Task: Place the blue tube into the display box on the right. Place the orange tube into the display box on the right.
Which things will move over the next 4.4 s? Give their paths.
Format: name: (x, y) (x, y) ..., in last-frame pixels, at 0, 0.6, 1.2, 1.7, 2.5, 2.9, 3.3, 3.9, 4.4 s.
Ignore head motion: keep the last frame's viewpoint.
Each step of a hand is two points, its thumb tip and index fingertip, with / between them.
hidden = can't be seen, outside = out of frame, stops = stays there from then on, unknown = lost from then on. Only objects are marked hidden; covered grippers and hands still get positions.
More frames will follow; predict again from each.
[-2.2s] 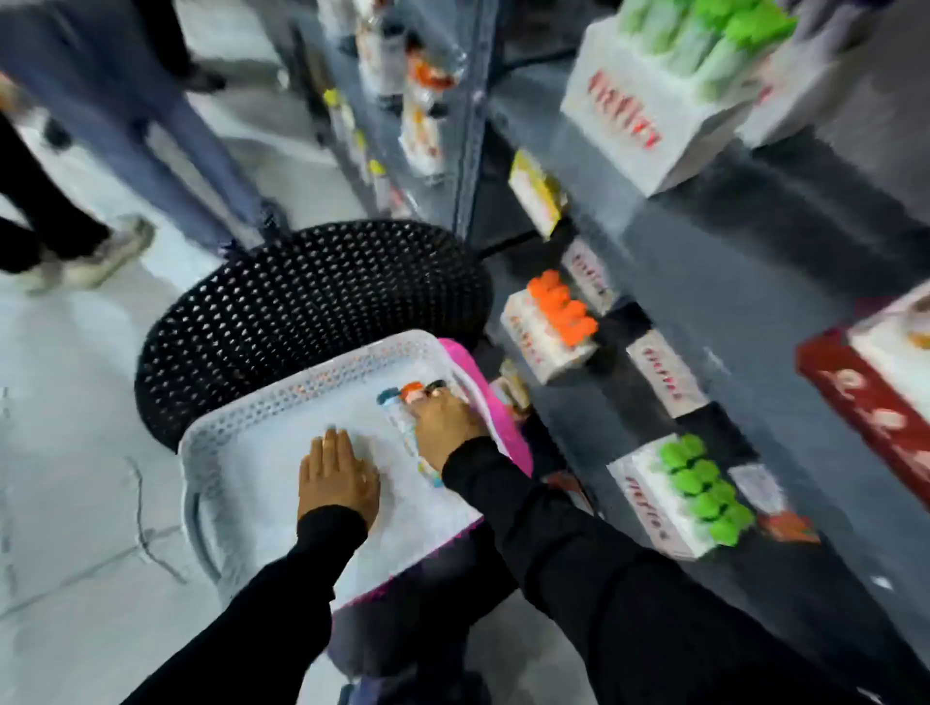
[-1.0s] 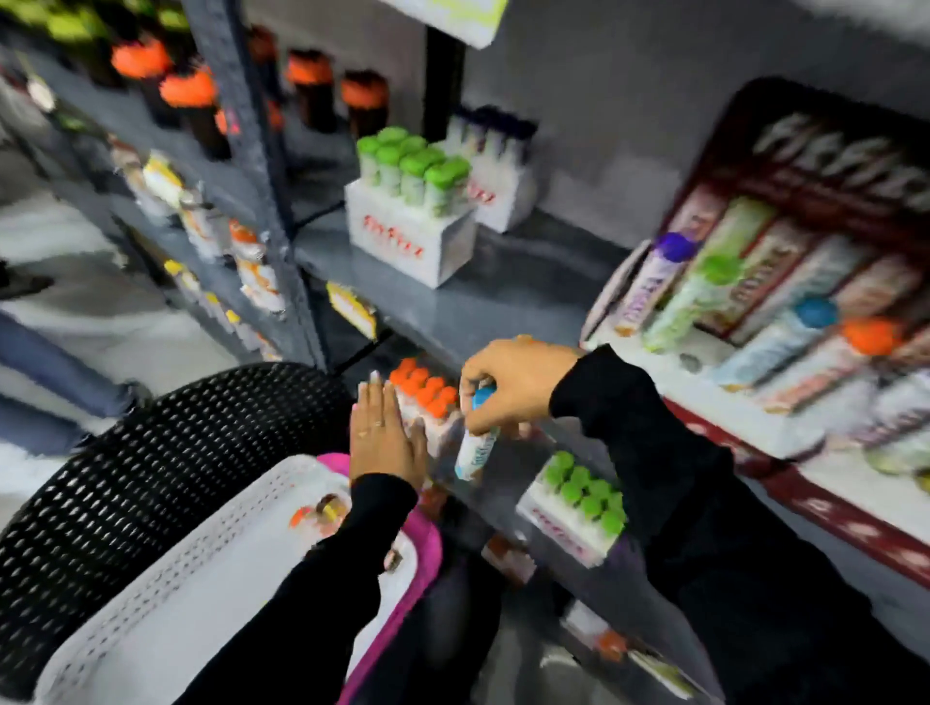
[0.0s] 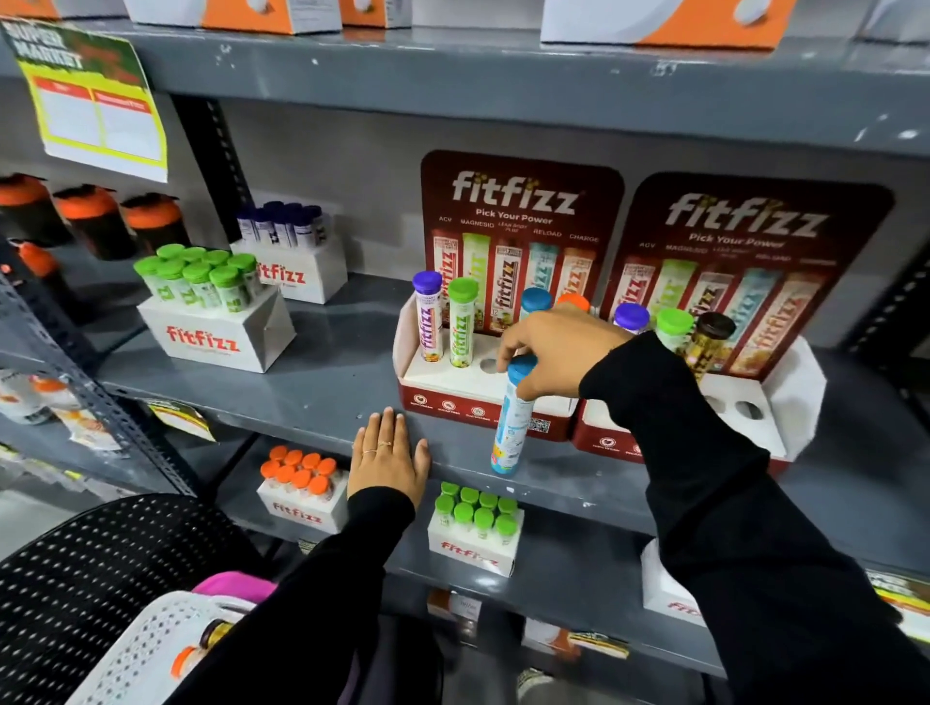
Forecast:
blue-capped fitfizz tube: (513, 417) (593, 405) (736, 372) (746, 360) (723, 381) (723, 381) hidden hidden hidden
orange-capped fitfizz tube: (189, 664) (189, 664) (189, 664) (189, 664) (189, 664) (189, 664) (189, 664) (164, 683) (244, 600)
left hand: (423, 441)/(393, 412) (422, 439)/(394, 416) (421, 441)/(394, 416) (419, 437)/(393, 415) (421, 440)/(391, 423) (348, 488)/(327, 466) outside outside outside
right hand: (516, 385)/(499, 367) (592, 368)/(577, 338) (778, 329)/(748, 301) (800, 328)/(776, 295) (764, 325)/(766, 259) (378, 442)/(354, 435) (188, 621)/(211, 621) (179, 663)/(171, 652) (231, 580)/(222, 599)

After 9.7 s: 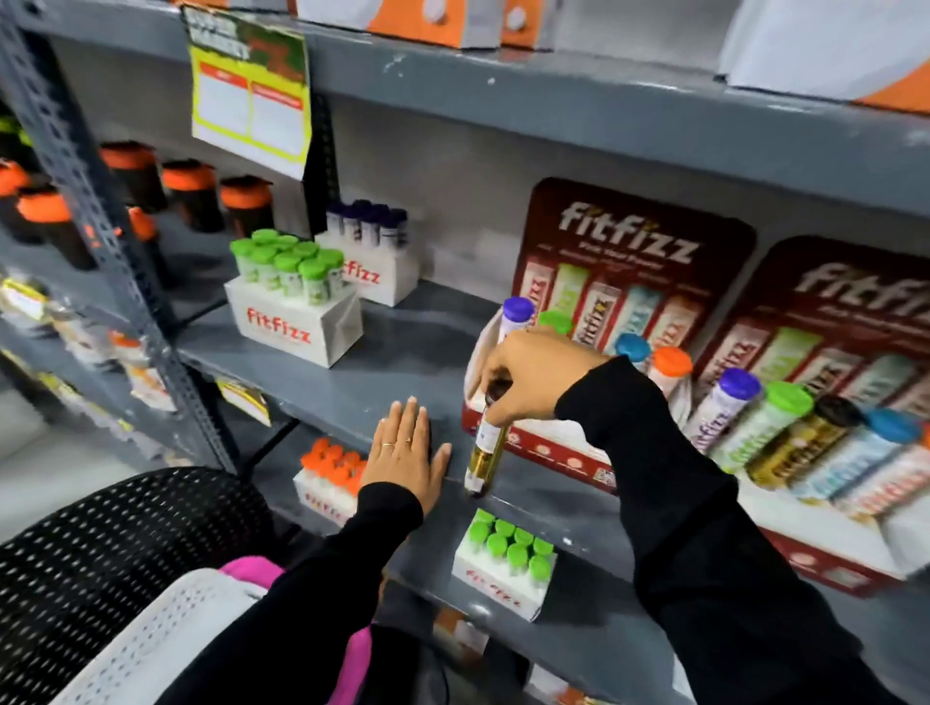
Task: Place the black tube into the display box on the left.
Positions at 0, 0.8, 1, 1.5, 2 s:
black-capped gold fitfizz tube: (488, 439) (582, 403) (587, 382) (589, 359) (588, 368)
right hand: (489, 415)/(502, 414) (566, 365)/(562, 328) (583, 336)/(589, 313) (599, 327)/(593, 300) (603, 339)/(596, 318)

